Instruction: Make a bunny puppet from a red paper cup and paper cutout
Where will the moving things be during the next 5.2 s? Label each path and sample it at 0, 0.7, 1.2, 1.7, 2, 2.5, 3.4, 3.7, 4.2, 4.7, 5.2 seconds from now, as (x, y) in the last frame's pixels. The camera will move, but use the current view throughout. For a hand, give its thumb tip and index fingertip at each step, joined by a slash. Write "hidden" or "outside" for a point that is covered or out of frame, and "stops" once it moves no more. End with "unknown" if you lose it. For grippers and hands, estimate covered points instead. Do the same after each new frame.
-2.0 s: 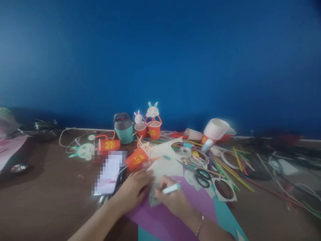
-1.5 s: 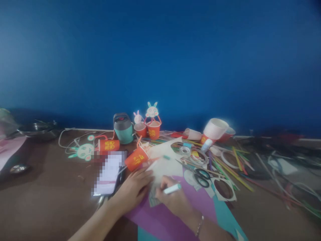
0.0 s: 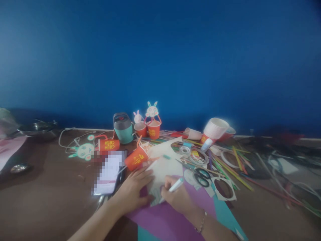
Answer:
left hand: (149, 200)/(155, 178) (149, 200)/(154, 178) (150, 200)/(154, 178) (151, 200)/(155, 178) (151, 200)/(155, 178) (151, 200)/(155, 178) (149, 192)/(156, 178) stops
right hand: (164, 190)/(170, 192) (163, 189)/(169, 191) (163, 186)/(168, 189) (162, 185)/(168, 189) (163, 185)/(169, 188) (164, 187)/(169, 189) (165, 183)/(171, 187) (163, 184)/(170, 188) (162, 185)/(168, 189) (163, 183)/(169, 187) (164, 187)/(169, 189)

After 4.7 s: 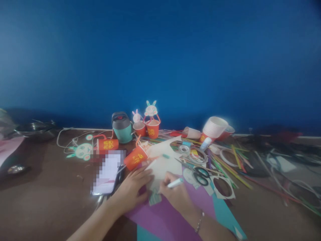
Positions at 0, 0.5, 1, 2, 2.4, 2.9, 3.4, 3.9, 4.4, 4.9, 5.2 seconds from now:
right hand: (162, 182)/(168, 186) (164, 186)/(168, 188) (163, 185)/(169, 188) (162, 183)/(168, 187) (163, 187)/(168, 189) (162, 183)/(168, 187) (163, 188)/(169, 190) (163, 187)/(169, 190) (156, 185)/(162, 189) (155, 187)/(162, 190) (155, 188)/(162, 191)

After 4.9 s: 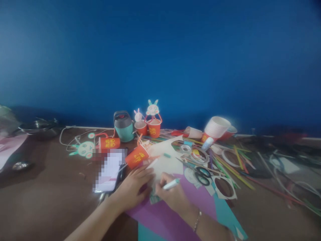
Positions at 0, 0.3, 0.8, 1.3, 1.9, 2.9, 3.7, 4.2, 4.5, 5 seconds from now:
white marker with teal end: (170, 185) (170, 186) (170, 184) (169, 185) (170, 184) (170, 184) (169, 186) (169, 185) (177, 176) (181, 164)
left hand: (147, 189)/(156, 176) (147, 189)/(155, 177) (146, 189)/(155, 177) (147, 189)/(156, 177) (146, 189)/(156, 177) (146, 189)/(155, 176) (147, 189)/(156, 177) (147, 189)/(156, 177) (142, 183)/(156, 172) (147, 181)/(157, 173)
right hand: (156, 186)/(163, 189) (156, 187)/(163, 190) (156, 185)/(163, 189) (158, 188)/(165, 190) (157, 184)/(164, 188) (157, 184)/(164, 188) (160, 189)/(166, 190) (160, 187)/(166, 189) (171, 168)/(178, 180) (181, 156)/(175, 160)

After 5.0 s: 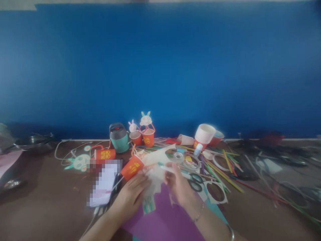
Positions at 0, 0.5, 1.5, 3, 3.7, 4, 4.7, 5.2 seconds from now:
white marker with teal end: (176, 172) (182, 167) (175, 168) (139, 177) stops
teal marker cap: (161, 164) (163, 166) (166, 170) (128, 186) stops
black-handled scissors: (194, 180) (194, 180) hidden (195, 197) (169, 192) (169, 188) (163, 188) (167, 179)
small paper cutout with teal drawing: (148, 205) (148, 205) (148, 205) (149, 200) (149, 197) (149, 197) (148, 197) (156, 190)
white paper sheet: (159, 170) (159, 170) (159, 170) (165, 171) (160, 168) (158, 168) (156, 164) (171, 164)
left hand: (142, 191)/(151, 182) (155, 172)/(162, 165) (163, 172)/(166, 171) (143, 211)/(148, 212) (142, 213)/(148, 213) (141, 212)/(148, 213) (139, 211)/(148, 213) (150, 202)/(156, 204)
right hand: (173, 163)/(168, 168) (181, 162)/(180, 166) (181, 155)/(177, 168) (191, 208)/(191, 207) (165, 201)/(173, 202) (166, 197)/(170, 199) (162, 197)/(164, 194) (163, 188)/(163, 180)

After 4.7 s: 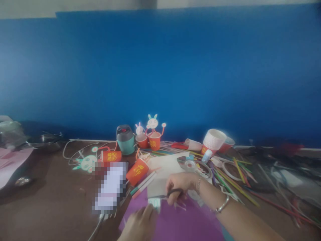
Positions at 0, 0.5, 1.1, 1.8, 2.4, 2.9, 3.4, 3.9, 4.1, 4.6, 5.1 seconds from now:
black-handled scissors: (169, 195) (175, 186) (185, 179) (174, 188) stops
small paper cutout with teal drawing: (154, 204) (165, 198) (170, 177) (166, 174) (166, 173) (166, 174) (165, 173) (165, 173) (165, 173) (165, 174) (167, 175)
white paper sheet: (166, 170) (176, 169) stops
left hand: (144, 218)/(153, 221) (157, 210)/(164, 212) (170, 178)/(165, 182) (169, 177)/(166, 176) (168, 176)/(165, 178) (169, 176)/(166, 175) (168, 176)/(165, 173) (169, 176)/(166, 172) (169, 176)/(165, 172) (169, 177)/(167, 173) (170, 178)/(170, 176)
right hand: (169, 205)/(171, 202) (172, 196)/(170, 187) (176, 179)/(177, 177) (168, 195)/(169, 196) (168, 195)/(169, 195) (168, 195)/(169, 195) (168, 193)/(170, 196) stops

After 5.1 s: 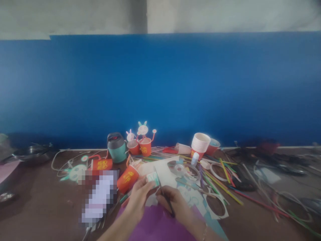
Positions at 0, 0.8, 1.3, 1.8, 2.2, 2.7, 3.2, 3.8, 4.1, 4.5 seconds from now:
left hand: (158, 182)/(159, 180) (158, 182)/(159, 180) (157, 183)/(159, 180) (157, 183)/(159, 179) (155, 181)/(155, 179) (158, 182)/(158, 183) (158, 182)/(156, 184) (157, 182)/(154, 186) stops

